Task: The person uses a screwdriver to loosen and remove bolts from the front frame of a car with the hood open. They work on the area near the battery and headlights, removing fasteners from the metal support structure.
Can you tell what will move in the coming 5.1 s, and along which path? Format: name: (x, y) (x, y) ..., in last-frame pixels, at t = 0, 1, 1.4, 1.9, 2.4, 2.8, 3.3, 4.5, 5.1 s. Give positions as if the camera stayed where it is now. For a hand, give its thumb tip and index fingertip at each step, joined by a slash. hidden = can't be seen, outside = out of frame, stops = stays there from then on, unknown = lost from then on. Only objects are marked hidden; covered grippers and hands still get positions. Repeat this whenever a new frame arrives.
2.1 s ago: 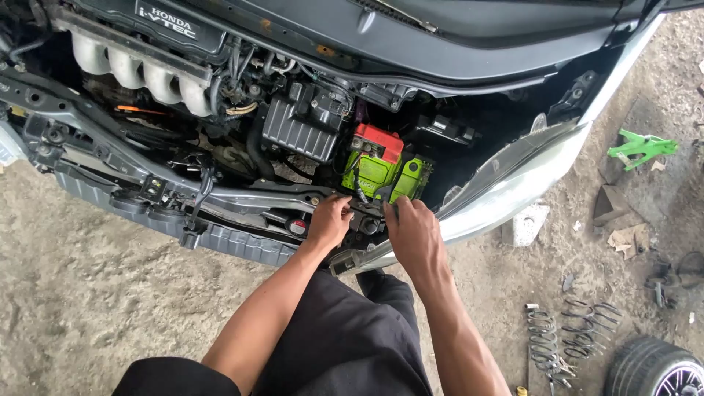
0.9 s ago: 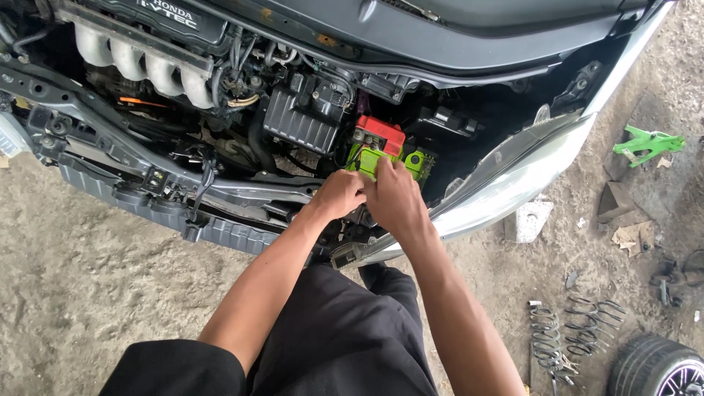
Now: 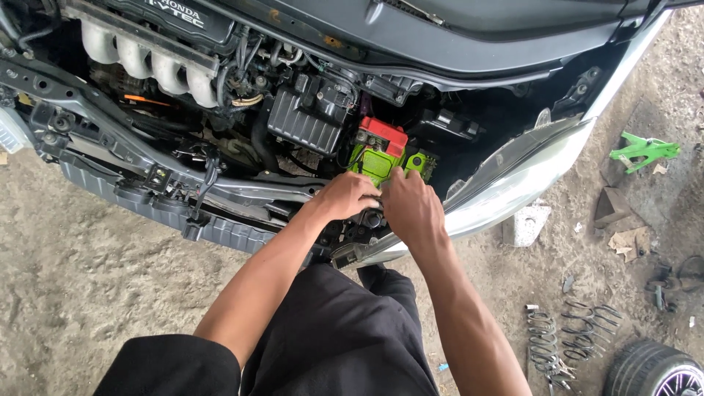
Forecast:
green-handled screwdriver: (381, 194) (385, 192) (384, 190) (383, 190) (384, 198) (391, 209) (392, 213) (382, 242) (386, 239)
left hand: (376, 203)/(380, 197) (348, 190)/(356, 175) (352, 220)/(351, 195) (351, 221)/(350, 196) (350, 221)/(349, 195) (352, 222)/(352, 196) (352, 222)/(353, 201) (365, 232)/(367, 235) (366, 235)/(367, 235)
right hand: (386, 195)/(396, 183) (391, 202)/(396, 181) (379, 199)/(393, 180) (377, 199)/(392, 191) (378, 208)/(394, 190) (394, 221)/(395, 199) (392, 224)/(399, 204) (380, 246)/(388, 242) (380, 235)/(392, 241)

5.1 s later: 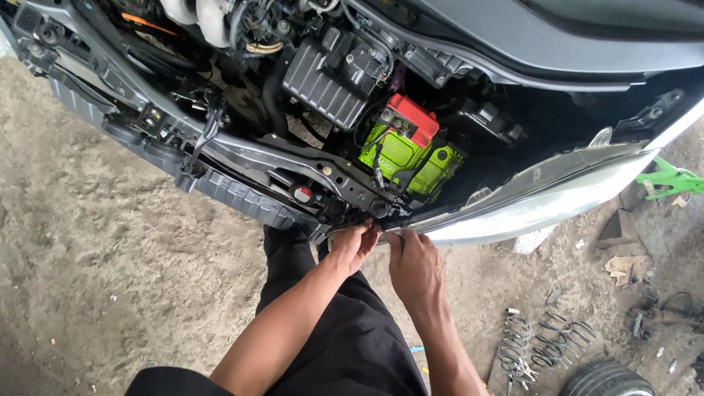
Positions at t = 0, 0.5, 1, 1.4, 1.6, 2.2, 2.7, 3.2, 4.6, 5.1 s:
right hand: (389, 235)/(399, 242) (386, 252)/(398, 239) (384, 238)/(396, 243) (377, 247)/(392, 235) (379, 247)/(389, 239) (381, 253)/(391, 238) (385, 235)/(397, 245) (388, 255)/(399, 239) (384, 242)/(400, 242) (367, 243)/(387, 227)

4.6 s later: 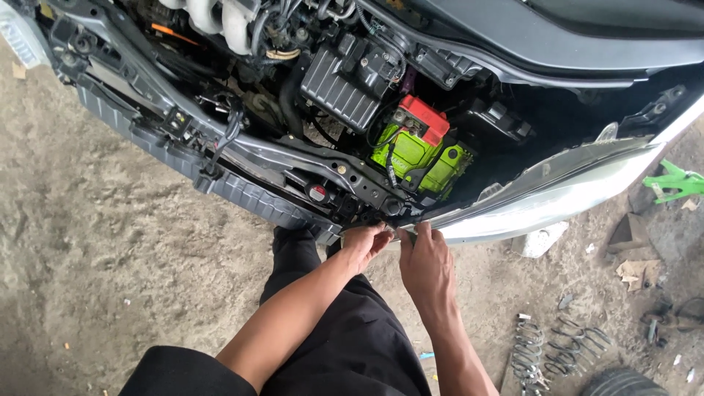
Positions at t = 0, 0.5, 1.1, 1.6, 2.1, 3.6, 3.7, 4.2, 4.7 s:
green-handled screwdriver: (403, 233) (393, 230) (396, 228) (401, 234) (390, 241) (342, 247) stops
left hand: (385, 222)/(385, 226) (387, 215)/(386, 222) (374, 222)/(375, 226) (393, 219)/(391, 225) (391, 221)/(388, 225) (360, 223)/(360, 221) stops
right hand: (400, 233)/(415, 234) (384, 233)/(403, 218) (408, 215)/(404, 230) (396, 224)/(416, 231) (385, 232)/(400, 246) (330, 260)/(340, 256) (326, 258)/(336, 261) (331, 262)/(326, 262) (341, 262)/(329, 261)

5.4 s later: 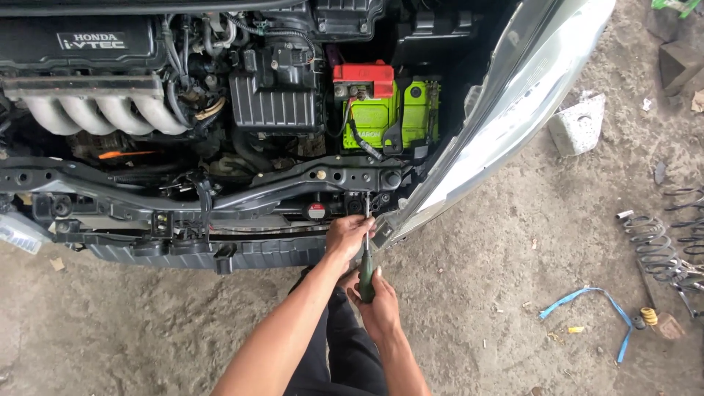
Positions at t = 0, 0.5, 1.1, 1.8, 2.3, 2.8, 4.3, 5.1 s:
left hand: (374, 223)/(373, 220) (375, 219)/(372, 217) (374, 220)/(369, 217) (374, 219)/(368, 215) (375, 219)/(370, 215) (376, 220)/(371, 216) (360, 224)/(357, 220) (365, 222)/(361, 218)
right hand: (377, 270)/(363, 276) (362, 274)/(371, 277) (380, 267)/(362, 267) (377, 270)/(360, 267) (362, 275)/(370, 276) (374, 273)/(377, 286) (366, 272)/(357, 286) (354, 276)/(366, 274)

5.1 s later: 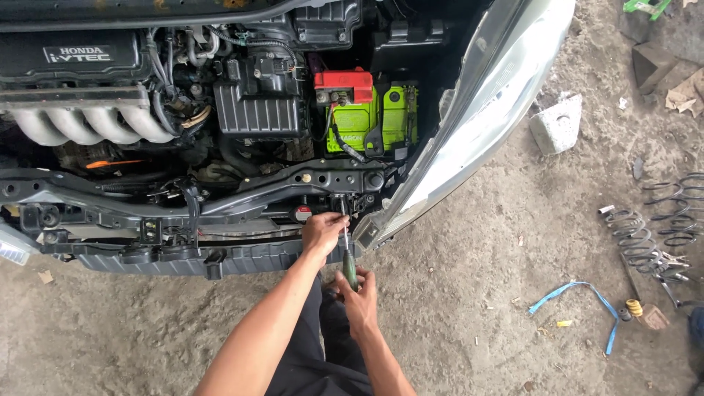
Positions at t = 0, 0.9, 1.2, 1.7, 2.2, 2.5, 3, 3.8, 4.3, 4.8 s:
right hand: (339, 272)/(351, 271) (354, 267)/(351, 276) (341, 269)/(345, 273) (344, 270)/(344, 279) (358, 270)/(339, 273) (362, 268)/(343, 274) (354, 270)/(339, 270) (351, 270)/(334, 273) (348, 269)/(337, 269) (332, 272)/(340, 273)

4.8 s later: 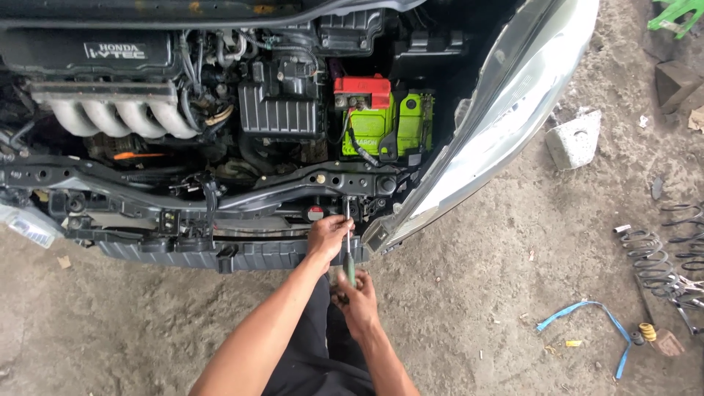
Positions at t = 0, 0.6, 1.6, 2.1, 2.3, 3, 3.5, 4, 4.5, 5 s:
green-handled screwdriver: (349, 253) (352, 253) (347, 256) (345, 255) (346, 255) (357, 258) (301, 277) (139, 233) (135, 229) (136, 220)
left hand: (352, 223)/(350, 219) (354, 234)/(355, 228) (353, 235)/(352, 231) (353, 234)/(350, 230) (353, 235)/(349, 230) (358, 237)/(359, 235) (294, 256)/(294, 263) (129, 228)/(147, 226) (143, 219)/(150, 220) (144, 228)/(153, 219)
right hand: (340, 273)/(348, 275) (364, 271)/(345, 275) (350, 274)/(336, 273) (349, 275)/(338, 275) (341, 276)/(343, 279) (369, 270)/(348, 280) (298, 294)/(307, 310) (124, 254)/(126, 233) (102, 247)/(110, 229) (116, 237)/(131, 240)

